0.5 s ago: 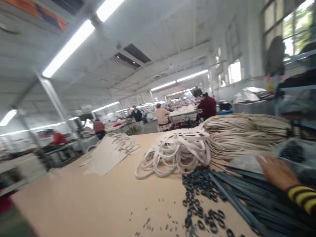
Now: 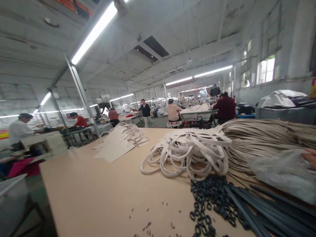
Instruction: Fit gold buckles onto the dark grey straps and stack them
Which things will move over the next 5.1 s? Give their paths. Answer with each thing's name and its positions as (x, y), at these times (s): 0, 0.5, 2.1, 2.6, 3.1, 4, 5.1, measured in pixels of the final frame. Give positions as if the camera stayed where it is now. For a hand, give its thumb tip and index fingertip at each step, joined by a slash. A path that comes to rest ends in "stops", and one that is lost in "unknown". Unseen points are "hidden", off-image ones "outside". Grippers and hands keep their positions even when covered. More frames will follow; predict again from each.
clear plastic bag: (287, 184) (246, 165) (190, 233) (198, 210) (287, 208) (294, 211) (294, 211)
white bundle of tissue-wrapped buckles: hidden (253, 186) (198, 221) (196, 235) outside outside outside

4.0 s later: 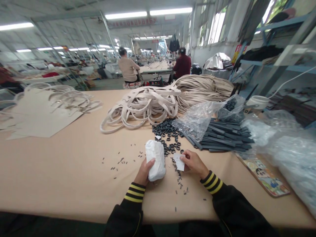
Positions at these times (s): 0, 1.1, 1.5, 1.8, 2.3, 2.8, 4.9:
white bundle of tissue-wrapped buckles: (156, 160) (148, 159) (151, 159) (167, 156) (176, 159) (176, 161) (173, 161)
white paper scrap: (179, 162) (169, 146) (165, 141) (180, 158) hidden hidden hidden
white tissue wrapping sheet: hidden hidden hidden hidden (156, 160) (158, 158) (166, 127)
left hand: (155, 158)/(156, 153) (139, 158)/(148, 151) (143, 156)/(153, 152) (171, 161)/(165, 149) (175, 163)/(177, 157) (155, 162)/(150, 156) (162, 135)/(163, 131)
right hand: (181, 157)/(182, 158) (158, 138)/(157, 137) (164, 139)/(164, 141) (175, 156)/(175, 153) (185, 157)/(188, 159) (185, 149)/(184, 152) (178, 112)/(179, 114)

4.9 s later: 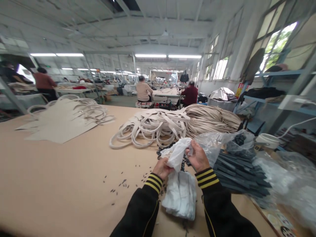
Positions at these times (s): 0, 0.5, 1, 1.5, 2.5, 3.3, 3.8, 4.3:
white bundle of tissue-wrapped buckles: (180, 195) (180, 195) (180, 195) (180, 195) (180, 195) (182, 198) (187, 202) (187, 202)
white tissue wrapping sheet: (177, 153) (176, 153) (182, 157) (180, 144) (177, 144) (200, 189) (178, 183) (181, 185)
bunch of gold buckles: hidden (165, 157) (171, 162) (173, 165) (162, 167) stops
left hand: (171, 160)/(171, 156) (163, 157)/(162, 152) (163, 154)/(166, 153) (163, 157)/(162, 159) (172, 132)/(175, 129) (174, 189)/(172, 183) (179, 172)/(176, 176) (177, 188)/(176, 181)
right hand: (190, 140)/(190, 142) (195, 148)/(197, 148) (197, 146)/(197, 147) (190, 128)/(190, 130) (178, 126)/(179, 130) (187, 163)/(192, 169) (174, 193)/(173, 179) unknown

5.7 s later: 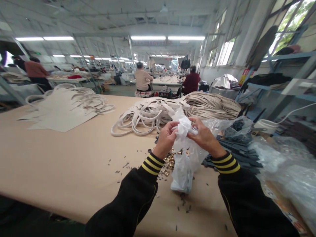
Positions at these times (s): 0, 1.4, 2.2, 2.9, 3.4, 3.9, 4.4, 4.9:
white bundle of tissue-wrapped buckles: (182, 179) (182, 179) (182, 179) (182, 179) (182, 179) (186, 173) (183, 178) (183, 178)
white tissue wrapping sheet: (187, 145) (192, 145) (224, 141) (226, 151) (222, 150) (245, 166) (240, 171) (239, 174)
torn white tissue strip: hidden hidden (180, 148) (175, 141) hidden hidden hidden hidden
flat white tissue packet: hidden hidden hidden hidden hidden hidden (170, 167) (172, 158)
left hand: (180, 129)/(180, 126) (173, 148)/(174, 147) (173, 146)/(175, 148) (176, 123)/(176, 125) (187, 143)/(188, 142) (180, 175)/(182, 166) (168, 169)/(165, 165) (171, 152)/(172, 152)
right hand: (186, 132)/(189, 122) (195, 122)/(198, 127) (232, 124)/(234, 128) (235, 132)/(238, 139) (230, 133)/(230, 136) (253, 144)/(251, 146) (246, 148)/(248, 153) (243, 149)/(243, 152)

